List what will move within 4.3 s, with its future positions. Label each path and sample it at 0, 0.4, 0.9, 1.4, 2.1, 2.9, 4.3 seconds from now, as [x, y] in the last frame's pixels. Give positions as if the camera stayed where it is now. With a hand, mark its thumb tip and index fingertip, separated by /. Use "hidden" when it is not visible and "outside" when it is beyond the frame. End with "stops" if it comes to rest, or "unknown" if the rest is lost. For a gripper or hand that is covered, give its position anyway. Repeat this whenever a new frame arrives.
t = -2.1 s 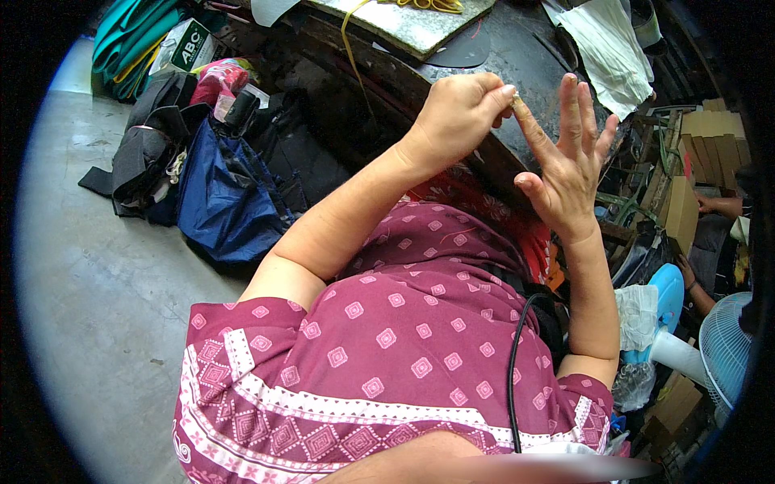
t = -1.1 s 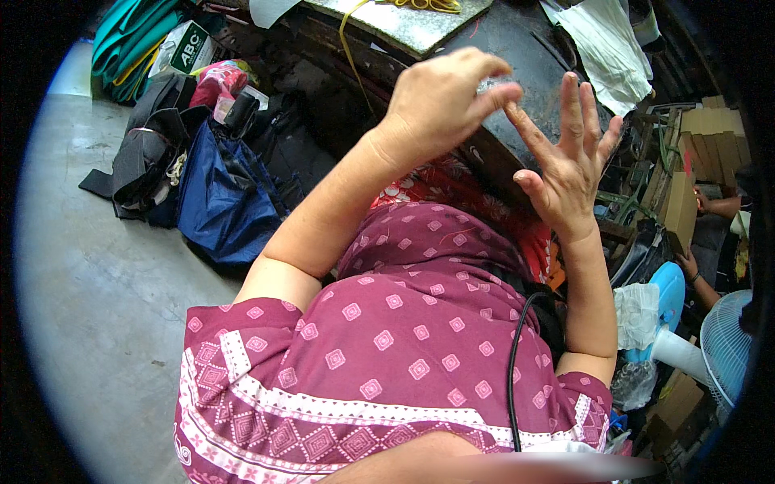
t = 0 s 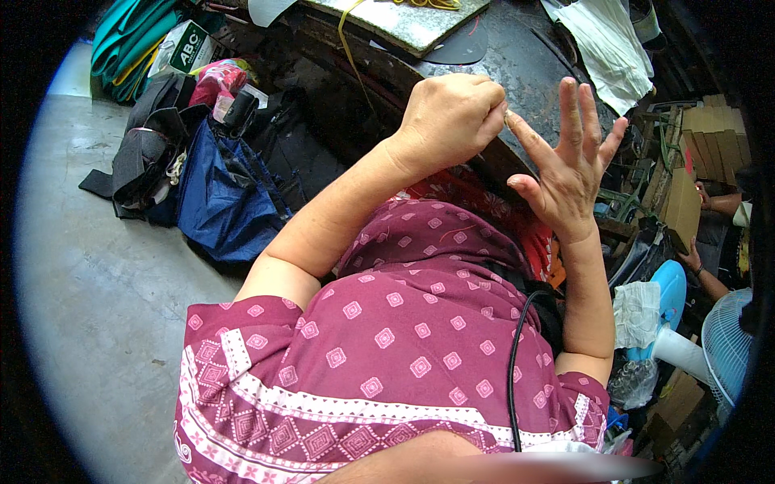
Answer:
left hand: [504, 107]/[491, 105] [519, 104]/[504, 82] [524, 98]/[521, 89] [549, 97]/[523, 41] [552, 29]/[542, 11] [550, 50]/[519, 0] [537, 26]/[546, 37]
right hand: [503, 182]/[510, 113] [515, 180]/[513, 113] [503, 181]/[506, 123] [644, 141]/[560, 66] [620, 52]/[553, 20] [554, 39]/[557, 47] [554, 45]/[542, 9]

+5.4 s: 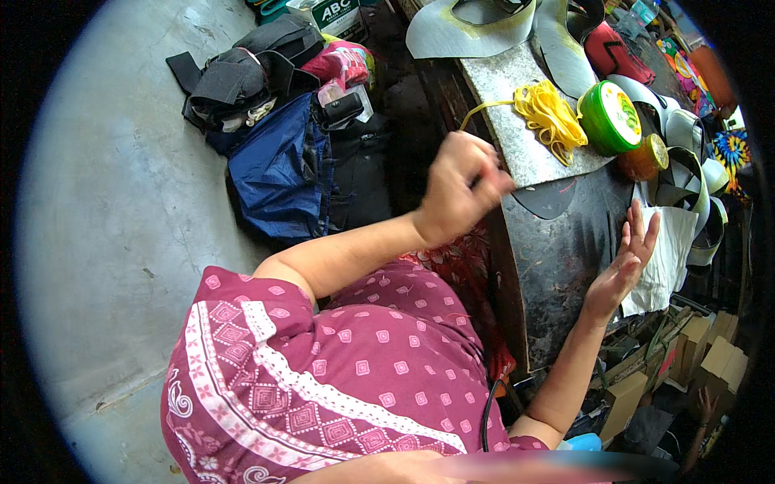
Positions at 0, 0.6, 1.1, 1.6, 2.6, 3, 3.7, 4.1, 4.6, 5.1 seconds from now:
yellow binding tape: [472, 113] [461, 125] [457, 124] [484, 124] [553, 202] [581, 232] [614, 287] [624, 299] [603, 349] [564, 254]
left hand: [505, 183]/[494, 165] [449, 144]/[451, 141] [456, 121]/[468, 117] [410, 19]/[435, 9] [397, 112]/[353, 89] [564, 196]/[584, 155] [609, 290]/[602, 281] [613, 311]/[611, 297] [564, 351]/[585, 337] [561, 156]/[580, 120]
right hand: [639, 260]/[656, 211] [614, 230]/[637, 196] [487, 191]/[524, 134] [551, 219]/[565, 149] [662, 309]/[672, 266] [655, 299]/[663, 253] [646, 341]/[651, 318] [645, 343]/[665, 310] [685, 332]/[702, 304] [644, 294]/[670, 272]

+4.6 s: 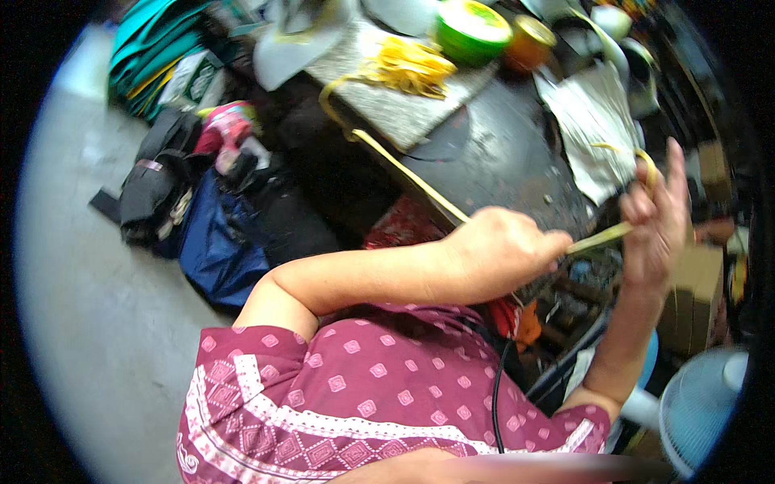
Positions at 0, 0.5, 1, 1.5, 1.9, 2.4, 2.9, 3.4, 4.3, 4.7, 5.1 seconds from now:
yellow binding tape: [579, 246] [500, 178] [496, 181] [501, 181] [563, 251] [577, 216] [553, 218] [549, 243] [554, 197] [549, 193] [561, 194]
grey shoe upper: [300, 42] [300, 42] [350, 15] [305, 9] [568, 85] [546, 146] [546, 146] [546, 146] [551, 148] [550, 146] [557, 139]
left hand: [543, 268]/[557, 244] [425, 93]/[424, 50] outside outside [573, 197]/[586, 181] [562, 219]/[579, 187] [525, 214]/[528, 205] [534, 241]/[532, 229] [532, 191]/[523, 184] [517, 180]/[505, 172] [549, 193]/[564, 170]
right hand: [661, 178]/[665, 141] [600, 168]/[615, 132] [587, 173]/[603, 135] [623, 182]/[633, 150] [641, 274]/[651, 219] [606, 226]/[611, 189] [607, 226]/[587, 185] [556, 245]/[567, 190] [570, 208]/[586, 175] [567, 205]/[584, 169] [568, 201]/[585, 171]

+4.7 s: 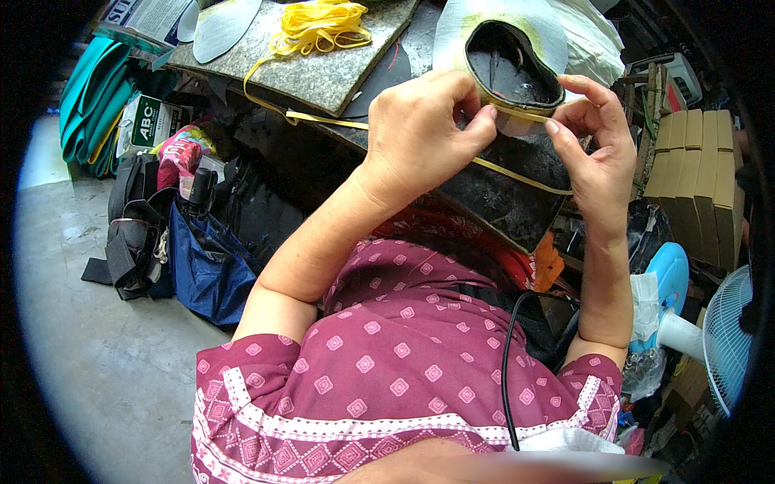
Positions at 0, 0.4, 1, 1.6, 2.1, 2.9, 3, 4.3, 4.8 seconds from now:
yellow binding tape: [523, 115] [539, 113] [491, 145] [493, 131] [481, 125] [461, 120] [456, 119] [427, 131] [429, 127]
grey shoe upper: [506, 58] [511, 47] [468, 82] [458, 81] [456, 81] [423, 97] [415, 97] [393, 105] [410, 107]
left hand: [480, 110]/[463, 104] [523, 115]/[535, 83] [452, 143]/[446, 128] [440, 143]/[435, 128] [437, 144]/[448, 120] [426, 152]/[438, 113] [419, 153]/[432, 113] [397, 184]/[419, 128] [427, 144]/[425, 121]
right hand: [551, 125]/[559, 77] [549, 120]/[561, 79] [523, 141]/[525, 101] [539, 125]/[539, 70] [516, 107]/[510, 57] [517, 101]/[494, 36] [510, 95]/[487, 31] [445, 102]/[427, 60] [435, 117]/[423, 70]

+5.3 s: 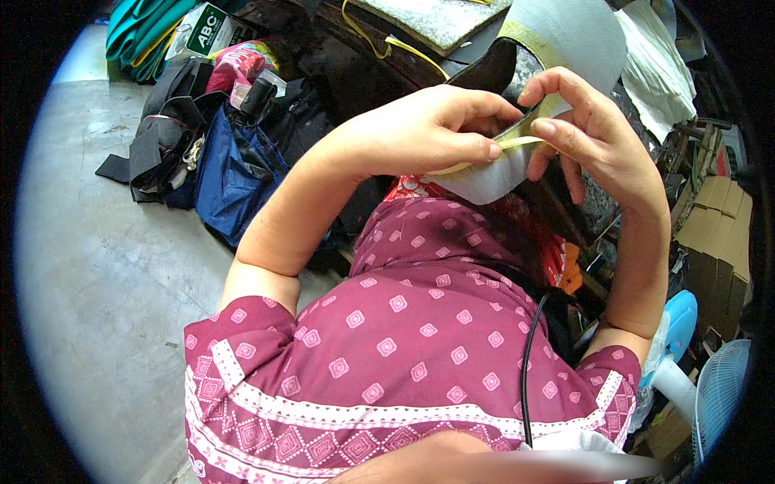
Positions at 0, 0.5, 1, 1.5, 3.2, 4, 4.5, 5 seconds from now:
yellow binding tape: [518, 142] [526, 127] [538, 119] [537, 126] [710, 85] [553, 109] [540, 128] [524, 109]
grey shoe upper: [533, 91] [526, 94] [528, 91] [527, 95] hidden [506, 87] [498, 100] [497, 104]
left hand: [502, 154]/[520, 118] [500, 149]/[524, 114] [522, 147]/[527, 123] [524, 147]/[528, 116] unknown
right hand: [534, 121]/[523, 101] [563, 117]/[556, 68] [552, 111]/[545, 68] [558, 115]/[553, 64] unknown

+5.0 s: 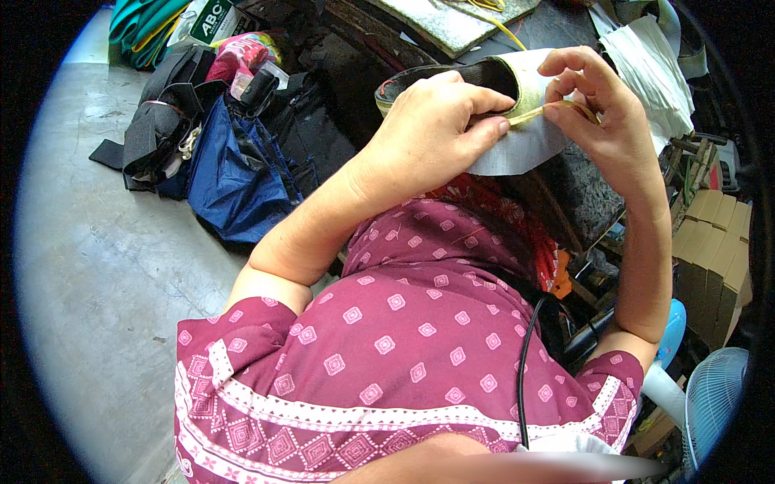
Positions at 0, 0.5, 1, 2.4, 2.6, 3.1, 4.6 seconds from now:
yellow binding tape: [529, 115] [533, 115] [531, 115] [535, 132] [536, 133] [560, 157] [544, 137]
grey shoe upper: [503, 109] [515, 120] [518, 128] [522, 116] [517, 114] [546, 120] [519, 121]
left hand: [502, 128]/[502, 104] [511, 132]/[503, 112] [518, 139]/[503, 121] [504, 148]/[502, 136] [515, 152]/[504, 131] [524, 152]/[530, 137] [514, 154]/[510, 133]
right hand: [548, 112]/[544, 72] [548, 111]/[545, 69] [536, 115]/[534, 66] [562, 123]/[555, 80] [555, 128]/[548, 83] [577, 163]/[590, 123] [575, 134]/[588, 96]

